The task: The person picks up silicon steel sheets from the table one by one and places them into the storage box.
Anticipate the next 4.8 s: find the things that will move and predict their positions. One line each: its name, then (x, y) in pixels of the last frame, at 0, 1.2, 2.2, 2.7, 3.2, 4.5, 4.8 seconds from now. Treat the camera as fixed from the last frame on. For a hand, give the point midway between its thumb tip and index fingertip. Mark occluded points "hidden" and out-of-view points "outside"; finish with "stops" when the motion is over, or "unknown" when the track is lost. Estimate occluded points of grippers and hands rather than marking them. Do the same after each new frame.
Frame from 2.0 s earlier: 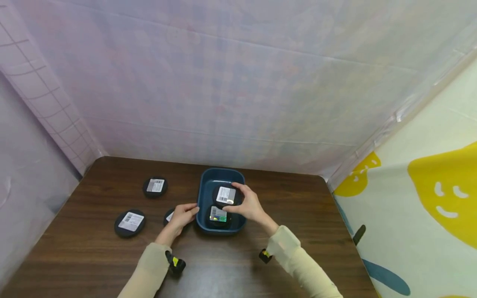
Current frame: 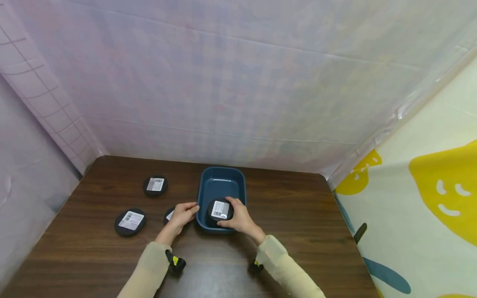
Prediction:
black round steel sheet with white label: (174, 217) (174, 217) (174, 217) (174, 217) (178, 217) (176, 214) (173, 202)
left hand: (197, 205) (197, 205) (180, 201) (175, 209) (174, 216) (173, 214) (170, 202)
right hand: (220, 210) (220, 209) (234, 190) (246, 186) (244, 191) stops

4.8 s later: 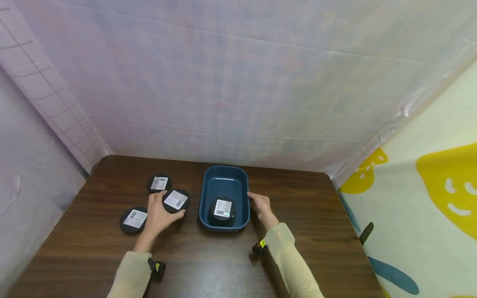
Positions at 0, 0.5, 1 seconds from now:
black round steel sheet with white label: (176, 200) (173, 185) (171, 159)
left hand: (173, 200) (171, 185) (168, 159)

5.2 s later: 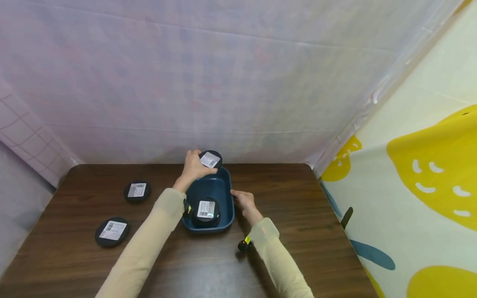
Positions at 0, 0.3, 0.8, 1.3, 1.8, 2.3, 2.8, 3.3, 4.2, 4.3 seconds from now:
black round steel sheet with white label: (209, 161) (209, 165) (210, 172) (208, 180) (206, 183) (206, 184) stops
left hand: (207, 161) (207, 166) (209, 173) (206, 181) (204, 184) (205, 185) (205, 187) (204, 188) (193, 169) (189, 169)

